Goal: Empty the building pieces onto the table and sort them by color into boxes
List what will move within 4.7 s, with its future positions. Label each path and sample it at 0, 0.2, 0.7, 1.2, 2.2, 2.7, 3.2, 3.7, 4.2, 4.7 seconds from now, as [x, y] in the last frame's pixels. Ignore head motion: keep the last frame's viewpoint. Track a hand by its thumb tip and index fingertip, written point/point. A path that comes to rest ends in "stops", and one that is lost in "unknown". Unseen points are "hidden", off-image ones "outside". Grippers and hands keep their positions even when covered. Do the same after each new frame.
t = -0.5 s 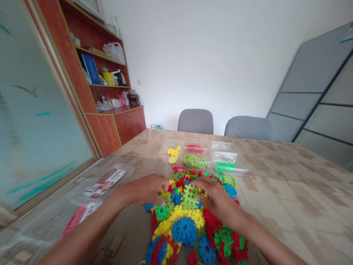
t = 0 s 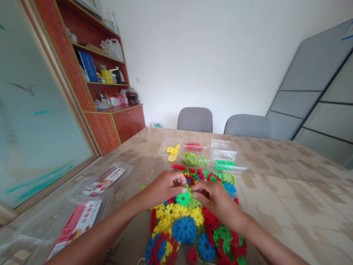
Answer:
bunch of lime green lattice pieces: [192, 197] [191, 193] [192, 195] [191, 195] [188, 195] [188, 196] [187, 195] [189, 195] [190, 190] [194, 147]
green flower disc: [183, 199] [182, 200] hidden hidden hidden hidden hidden hidden hidden [172, 196]
left hand: [186, 191]/[183, 190] [184, 192]/[178, 192] [189, 199]/[191, 178] [188, 206]/[194, 185] [185, 209]/[193, 182] [183, 209]/[193, 182] [178, 193]/[185, 174] [187, 211]/[193, 182] [186, 203]/[190, 178] [193, 154]/[193, 149]
right hand: [194, 194]/[196, 201] [198, 190]/[200, 196] [201, 199]/[202, 201] [213, 251]/[205, 237] [212, 236]/[206, 238] [209, 220]/[205, 224] [196, 192]/[196, 200] [206, 181]/[206, 187] [211, 178]/[211, 184] [216, 175]/[216, 182]

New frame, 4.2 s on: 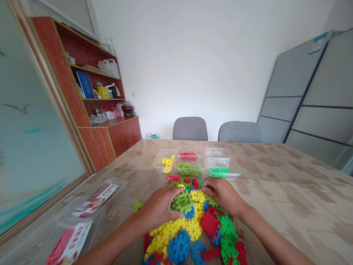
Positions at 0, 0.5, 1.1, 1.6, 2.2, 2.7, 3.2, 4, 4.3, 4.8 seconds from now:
bunch of lime green lattice pieces: [183, 202] [184, 157] [188, 165] stops
bunch of green flower discs: hidden hidden hidden hidden hidden hidden hidden [229, 233] [229, 233] [205, 238]
bunch of red toothed pieces: [210, 223] [210, 223] [210, 223] [210, 223] [210, 223] [210, 223] [210, 223] [210, 223] [210, 223] [193, 219]
left hand: [180, 217]/[184, 189] [186, 165]/[187, 159] [184, 163]/[186, 159] [183, 167]/[184, 166] [173, 165]/[182, 168] [174, 165]/[185, 165] [175, 166]/[188, 167] [169, 167]/[177, 166] [158, 209]/[169, 190] [165, 226]/[181, 204]
right hand: [205, 188]/[205, 194] [209, 184]/[210, 191] [209, 183]/[210, 191] [205, 170]/[202, 174] [188, 164]/[189, 161] [189, 162]/[191, 159] [195, 161]/[196, 158] [195, 164]/[192, 169] [217, 197]/[207, 191] [216, 226]/[197, 207]

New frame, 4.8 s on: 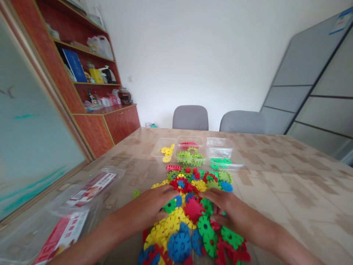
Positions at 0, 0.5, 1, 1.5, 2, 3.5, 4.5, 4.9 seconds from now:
bunch of green flower discs: [206, 227] [207, 211] [208, 205] [211, 212] [231, 231] [229, 225] [211, 215] [220, 200]
left hand: [165, 215]/[181, 194] [186, 224]/[198, 214] [189, 226]/[198, 222] outside/[207, 230] [204, 264]/[205, 236] [209, 262]/[212, 244] [205, 219]/[201, 212] [214, 221]/[217, 218]
right hand: [217, 216]/[198, 197] [210, 217]/[206, 209] [214, 198]/[214, 206] [212, 221]/[207, 210] [237, 225]/[230, 225] [237, 228]/[235, 224] [214, 214]/[213, 216] [218, 197]/[222, 202]

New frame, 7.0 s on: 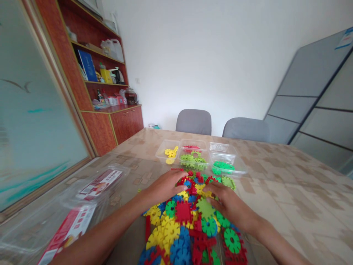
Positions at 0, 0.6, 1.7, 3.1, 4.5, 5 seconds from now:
left hand: [185, 187]/[189, 176] [183, 187]/[189, 180] [192, 221]/[191, 221] [179, 175]/[179, 179] [178, 211]/[186, 195] [179, 238]/[186, 203]
right hand: [209, 196]/[204, 197] [214, 193]/[208, 181] [214, 187]/[210, 191] [195, 200]/[191, 193] [203, 198]/[198, 200] [191, 235]/[193, 217]

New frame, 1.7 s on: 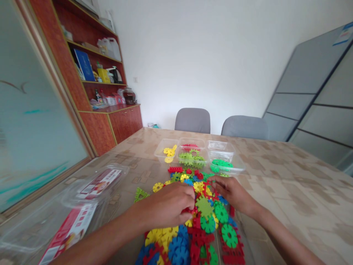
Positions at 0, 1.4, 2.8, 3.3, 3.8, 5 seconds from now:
bunch of red toothed pieces: [184, 206] [184, 206] [180, 205] [181, 212] [178, 214] [183, 188]
left hand: [190, 217]/[189, 218] [177, 173]/[177, 177] [176, 208]/[184, 192] [178, 235]/[184, 200] [172, 219]/[179, 207] [177, 193]/[181, 187]
right hand: [212, 184]/[208, 188] [193, 197]/[189, 190] [201, 195]/[196, 197] [189, 232]/[191, 214] [193, 263]/[186, 226] [197, 230]/[195, 223]

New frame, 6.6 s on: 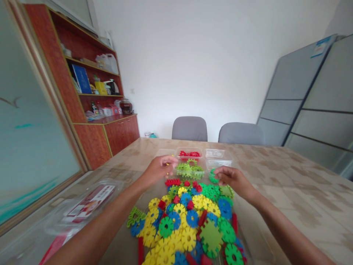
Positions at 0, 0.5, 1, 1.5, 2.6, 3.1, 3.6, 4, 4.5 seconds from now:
solid lime green toothed square: [211, 236] [211, 236] [211, 236] [211, 236] [202, 213] [204, 211] [213, 198] [212, 210] [214, 218]
left hand: [178, 165]/[178, 164] [174, 203]/[180, 194] [175, 213]/[181, 201] [174, 211]/[182, 201] unknown
right hand: [214, 173]/[213, 177] [215, 201]/[213, 206] [217, 211]/[211, 215] [219, 233]/[210, 226] [212, 213]/[220, 219] [213, 212]/[212, 216] [221, 194]/[221, 200] [218, 206]/[218, 211] [219, 211]/[213, 211]

